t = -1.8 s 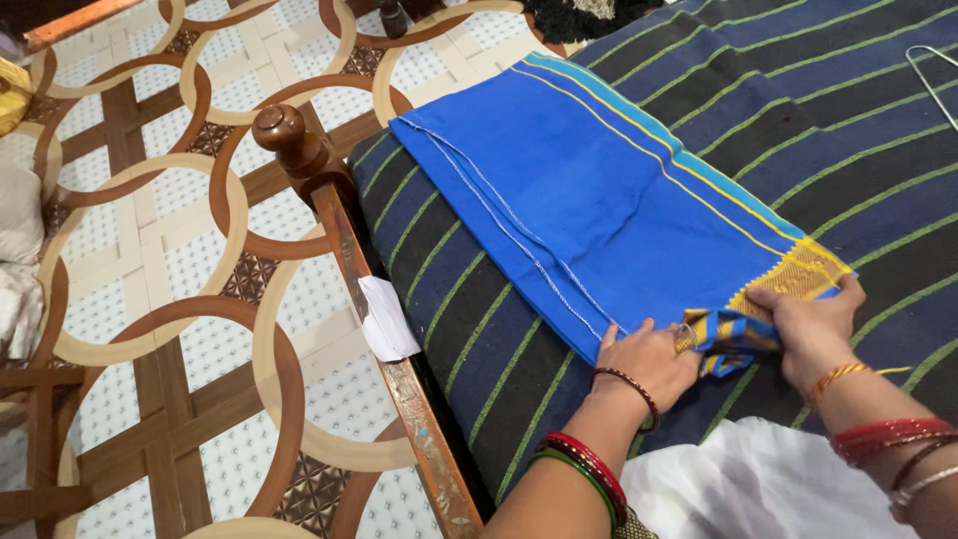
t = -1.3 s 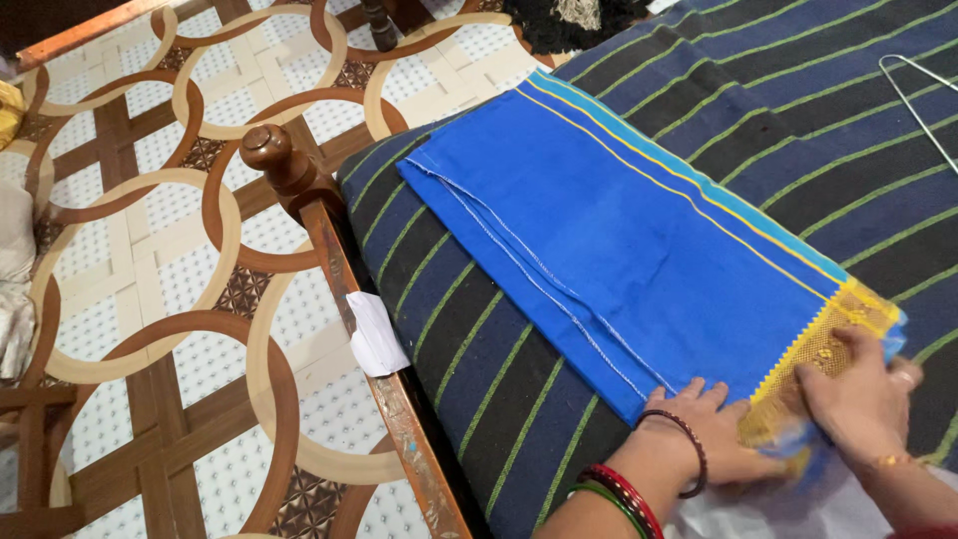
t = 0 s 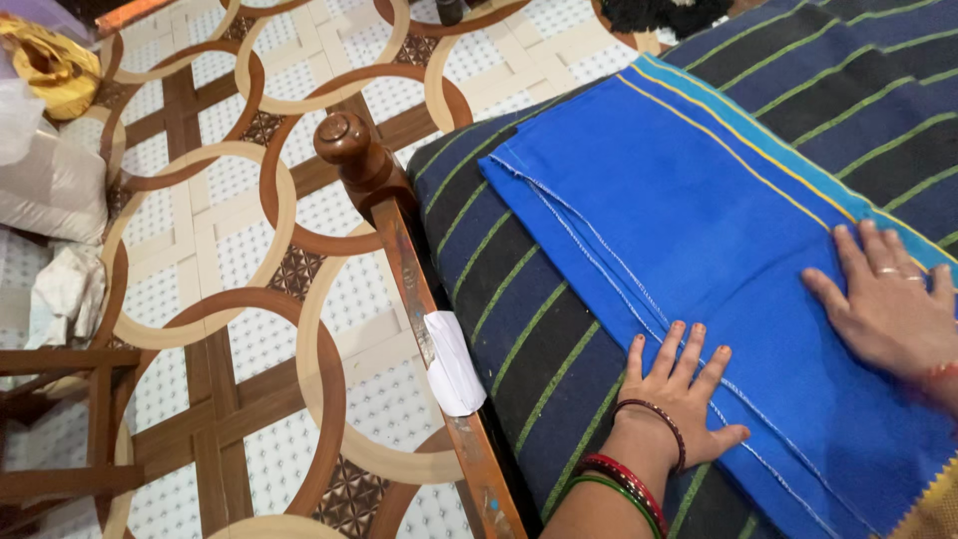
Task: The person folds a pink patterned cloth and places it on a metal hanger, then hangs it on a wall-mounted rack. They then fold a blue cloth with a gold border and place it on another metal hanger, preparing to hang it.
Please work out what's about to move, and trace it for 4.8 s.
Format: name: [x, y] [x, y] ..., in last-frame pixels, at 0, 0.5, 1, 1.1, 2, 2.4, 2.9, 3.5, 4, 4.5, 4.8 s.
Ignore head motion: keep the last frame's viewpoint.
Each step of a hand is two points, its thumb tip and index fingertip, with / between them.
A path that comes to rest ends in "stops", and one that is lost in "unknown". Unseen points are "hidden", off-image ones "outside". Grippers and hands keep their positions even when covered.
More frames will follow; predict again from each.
silver wire hanger: hidden hidden hidden hidden hidden outside outside outside outside outside [656, 206]
left hand: [744, 433]/[724, 346] [746, 441]/[724, 351] [751, 443]/[732, 349] [750, 440]/[730, 349] [871, 417]/[858, 358] outside outside outside outside [921, 432]/[839, 366] [617, 229]/[634, 248]
right hand: [802, 275]/[840, 222] [747, 265]/[764, 211] [768, 352]/[774, 289] [782, 340]/[801, 281] [916, 356]/[934, 302] outside outside outside outside outside [737, 325]/[724, 304]

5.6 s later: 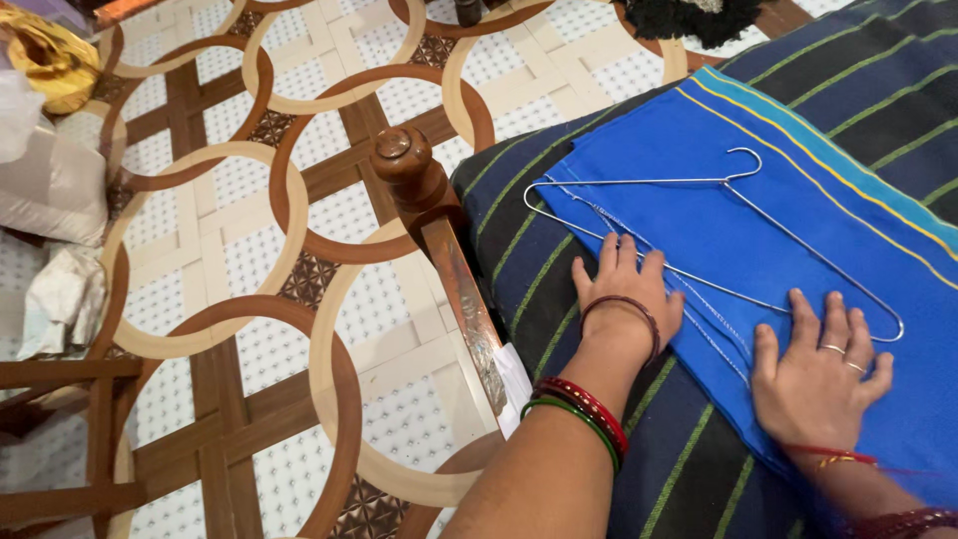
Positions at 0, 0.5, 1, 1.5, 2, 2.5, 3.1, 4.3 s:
blue cloth with gold border: [801, 277] [801, 277] [801, 277] [801, 277] [801, 277] [801, 277] [801, 277] [744, 233]
silver wire hanger: [718, 240] [717, 235] [717, 235] [717, 235] [720, 233] [704, 259] [647, 199] [501, 169]
left hand: [677, 291]/[653, 248] [681, 312]/[664, 249] [682, 317]/[663, 251] [647, 267]/[628, 228] [669, 268]/[649, 224] [650, 281]/[608, 203] [584, 207]/[594, 239] [499, 219]/[508, 221]
right hand: [761, 332]/[801, 296] [760, 329]/[797, 305] [759, 324]/[794, 298] [761, 337]/[792, 317] [761, 333]/[798, 312] [770, 332]/[784, 321] [719, 241]/[723, 213] [693, 220]/[707, 202]

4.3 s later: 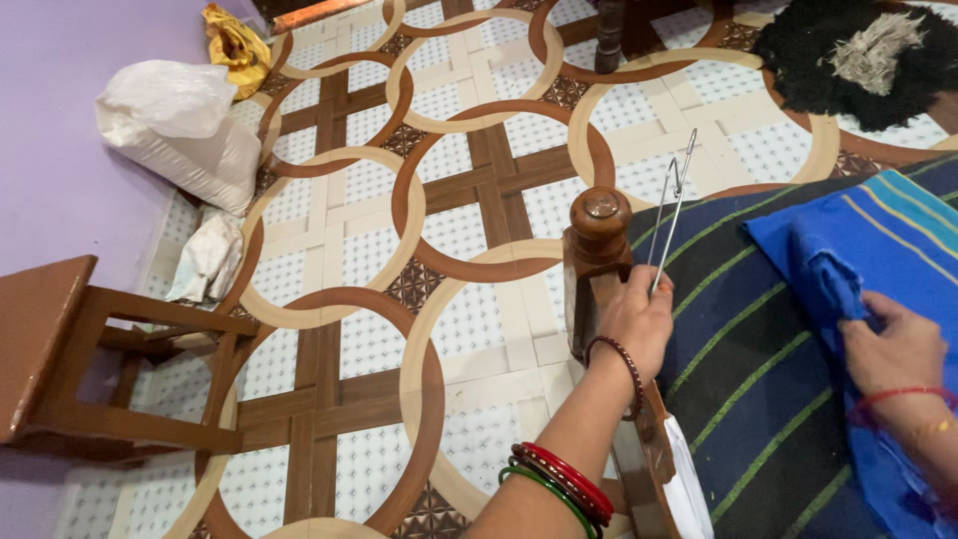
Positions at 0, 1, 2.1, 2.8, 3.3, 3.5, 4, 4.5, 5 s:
blue cloth with gold border: [898, 337] [896, 318] [874, 280] [775, 384] [753, 409] [752, 411] [752, 419] [762, 418] [734, 419]
silver wire hanger: [671, 240] [666, 239] [650, 261] [655, 289] [641, 306] [655, 300] [691, 321] [739, 365] [776, 369]
left hand: [661, 288]/[664, 289] [661, 294]/[663, 292] [652, 293]/[652, 290] [635, 318]/[643, 309] [616, 360]/[614, 319] [622, 372]/[628, 330] [649, 402]/[654, 361] [663, 428]/[651, 381] [670, 421]/[630, 378]
right hand: [846, 316]/[863, 298] [758, 262]/[767, 227] [798, 254]/[789, 221] [689, 405]/[662, 349] [647, 427]/[634, 366] [642, 417]/[632, 362] [631, 428]/[623, 380] [636, 455]/[625, 382] [895, 336]/[811, 336]

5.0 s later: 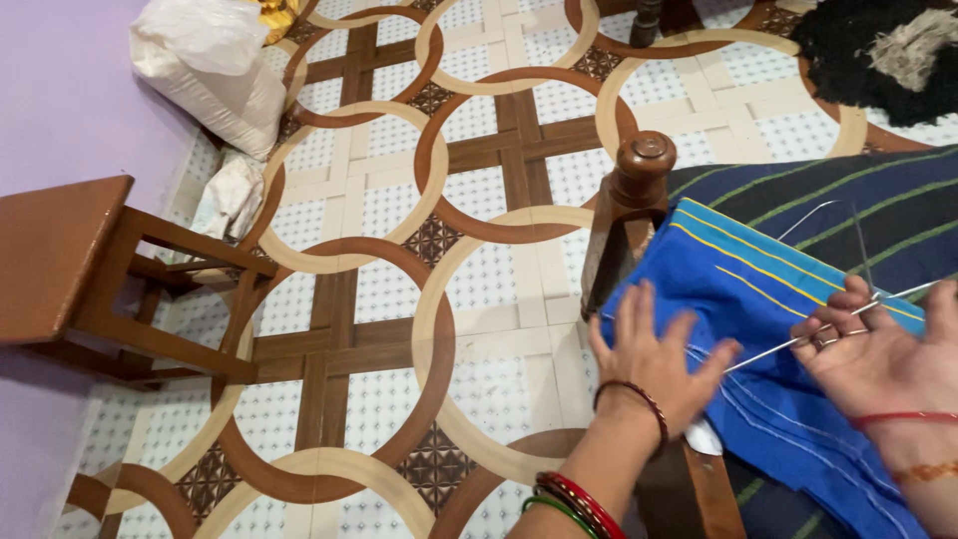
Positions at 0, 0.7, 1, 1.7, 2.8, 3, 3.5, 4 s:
blue cloth with gold border: [801, 344] [852, 385] [881, 398] [851, 373] [782, 330] [781, 323] [779, 326] [789, 317]
silver wire hanger: [831, 314] [918, 400] [956, 415] outside stops
left hand: [729, 353]/[686, 319] [663, 261]/[651, 256] [637, 298]/[594, 252] [789, 428]/[763, 383] [729, 366]/[729, 316] [729, 365]/[726, 315] stops
right hand: [945, 294]/[862, 292] outside/[950, 323] outside [826, 314]/[825, 299] [732, 184]/[747, 177] [701, 207]/[718, 173] [683, 211]/[685, 194] [708, 179]/[718, 162]

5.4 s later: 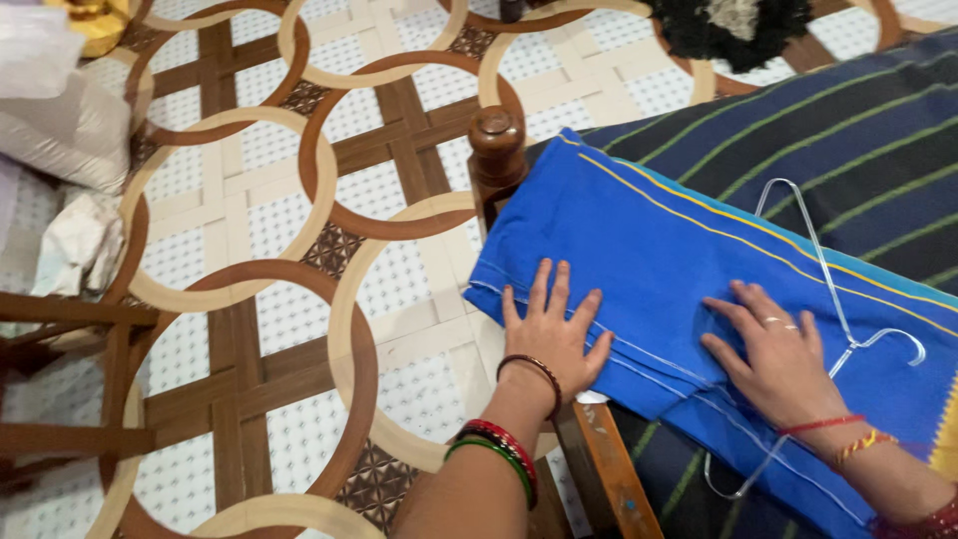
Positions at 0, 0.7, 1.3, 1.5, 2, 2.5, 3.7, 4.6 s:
blue cloth with gold border: [718, 307] [737, 329] [731, 326] [732, 326] [720, 324] [693, 335] [691, 327] [687, 336]
left hand: [610, 337]/[596, 290] [711, 440]/[727, 383] [701, 439]/[733, 403] [719, 421]/[730, 403] [786, 424]/[752, 382] [859, 390]/[827, 342] [824, 505]/[835, 430] [822, 498]/[835, 426]
right hand: [707, 345]/[712, 302] [786, 461]/[810, 423] [840, 467]/[839, 452] [858, 473]/[843, 453] [910, 493]/[893, 454] [872, 449]/[868, 449] [911, 324]/[956, 304] [951, 307]/outside

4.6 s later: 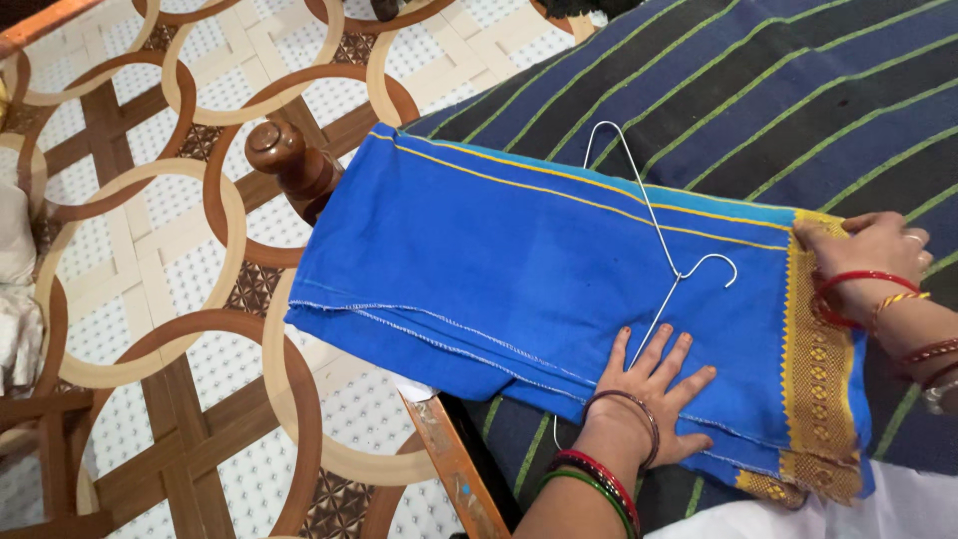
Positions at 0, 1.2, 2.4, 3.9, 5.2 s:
blue cloth with gold border: [584, 307] [575, 298] [574, 312] [514, 286] [462, 287]
silver wire hanger: [641, 281] [641, 281] [641, 281] [585, 280] [479, 277]
left hand: [705, 443]/[710, 367] [706, 454]/[686, 371] [641, 418]/[622, 388] [494, 422]/[500, 392] [384, 300]/[337, 259]
right hand: [799, 226]/[864, 227] [681, 332]/[728, 275] [671, 465]/[675, 448] [552, 316]/[531, 337] [411, 290]/[395, 258]

